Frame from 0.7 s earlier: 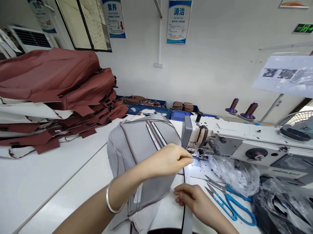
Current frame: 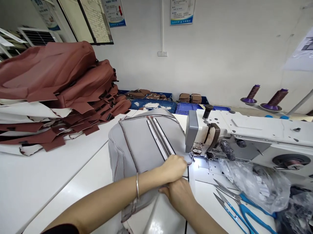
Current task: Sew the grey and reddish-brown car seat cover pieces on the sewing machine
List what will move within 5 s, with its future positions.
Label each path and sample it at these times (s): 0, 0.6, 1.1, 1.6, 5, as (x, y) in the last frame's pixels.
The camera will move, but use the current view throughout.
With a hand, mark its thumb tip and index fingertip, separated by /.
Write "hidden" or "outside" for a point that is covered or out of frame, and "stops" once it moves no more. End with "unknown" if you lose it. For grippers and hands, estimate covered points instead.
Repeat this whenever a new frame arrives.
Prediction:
grey seat cover piece: (146, 159) (145, 157) (141, 166) (142, 163) hidden
left hand: (182, 168)/(181, 170) (183, 174)/(186, 171) (190, 185)/(192, 173) (191, 178)/(192, 179) unknown
right hand: (163, 192)/(167, 185) (190, 198)/(182, 189) (191, 208)/(185, 201) (193, 198)/(185, 192) unknown

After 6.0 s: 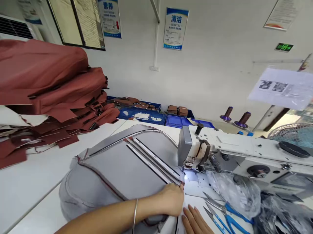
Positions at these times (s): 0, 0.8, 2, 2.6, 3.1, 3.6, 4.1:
grey seat cover piece: (125, 177) (127, 184) (129, 185) (133, 180) (136, 176) (137, 172) (136, 171)
left hand: (180, 209)/(183, 190) (183, 210)/(184, 193) (184, 207)/(186, 188) (184, 199)/(184, 195) (183, 194)/(183, 194) (185, 185)/(184, 187) (183, 182)/(183, 182)

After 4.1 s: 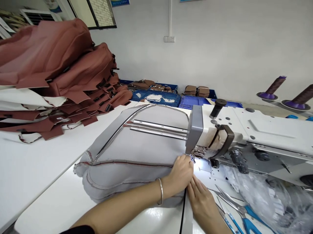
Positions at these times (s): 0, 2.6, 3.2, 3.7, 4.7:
grey seat cover piece: (139, 153) (135, 171) (138, 177) (141, 178) (147, 172)
right hand: (194, 193)/(185, 180) (196, 196)/(188, 186) (193, 200)/(186, 189) (193, 193)/(188, 182) (190, 207)/(181, 197)

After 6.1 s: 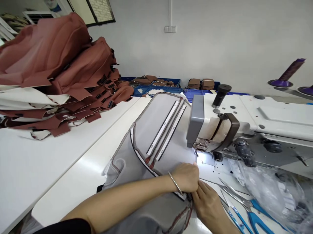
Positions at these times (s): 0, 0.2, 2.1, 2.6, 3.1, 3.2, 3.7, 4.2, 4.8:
grey seat cover piece: (153, 159) (155, 156) hidden hidden hidden (155, 140) (158, 141) (160, 137) (160, 140)

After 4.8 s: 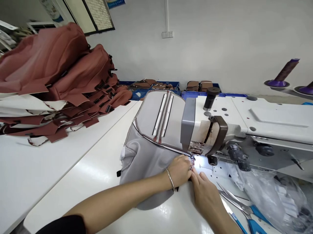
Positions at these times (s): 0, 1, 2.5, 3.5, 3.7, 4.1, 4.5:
grey seat cover piece: (156, 144) (156, 140) (148, 144) stops
small white fabric label: hidden hidden hidden outside outside (208, 231) outside
left hand: (190, 170)/(189, 170) (190, 176)/(190, 171) (187, 191)/(194, 182) outside/(210, 224) outside/(205, 222) (211, 233)/(203, 226) outside
right hand: (199, 185)/(188, 172) (200, 183)/(191, 176) (297, 197)/(281, 186) outside/(210, 225) outside/(211, 223) (203, 233)/(212, 222) (212, 227)/(216, 219)

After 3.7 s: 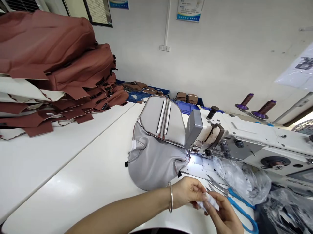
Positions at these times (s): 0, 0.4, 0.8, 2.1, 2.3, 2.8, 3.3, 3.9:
small white fabric label: (209, 202) (207, 200) (204, 210) (189, 167) (190, 168) (191, 167) (187, 168) (190, 167)
left hand: (211, 199)/(205, 195) (212, 196)/(203, 199) (205, 209)/(199, 211) (183, 170)/(184, 164) (184, 172)/(185, 165) (184, 172)/(187, 160) (184, 162)/(188, 159) (187, 174)/(186, 171)
right hand: (207, 201)/(208, 195) (205, 201)/(208, 197) (208, 200)/(208, 198) (194, 159)/(197, 162) (194, 160)/(197, 163) (194, 163)/(194, 164) (188, 162)/(187, 163) (190, 163)/(187, 164)

